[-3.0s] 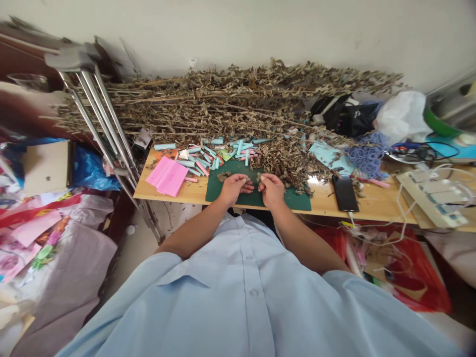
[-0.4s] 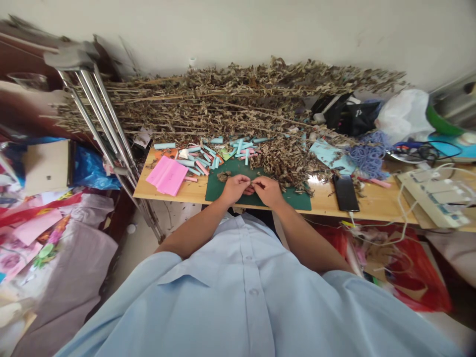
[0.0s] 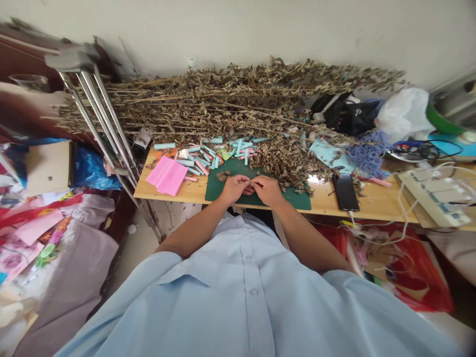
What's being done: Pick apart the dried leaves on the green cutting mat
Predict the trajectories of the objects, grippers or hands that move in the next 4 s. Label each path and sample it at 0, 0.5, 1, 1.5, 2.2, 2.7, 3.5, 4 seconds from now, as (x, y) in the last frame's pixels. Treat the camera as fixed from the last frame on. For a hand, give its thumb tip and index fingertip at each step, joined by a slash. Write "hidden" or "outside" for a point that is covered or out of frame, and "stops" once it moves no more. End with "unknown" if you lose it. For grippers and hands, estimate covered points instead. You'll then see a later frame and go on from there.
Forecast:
right hand: (254, 183)/(249, 184) (253, 186)/(251, 185) (255, 180)/(256, 179) (251, 183)/(249, 184) (254, 178)/(251, 177) (254, 176)/(255, 182) (252, 190)/(252, 194) (249, 209)/(248, 211)

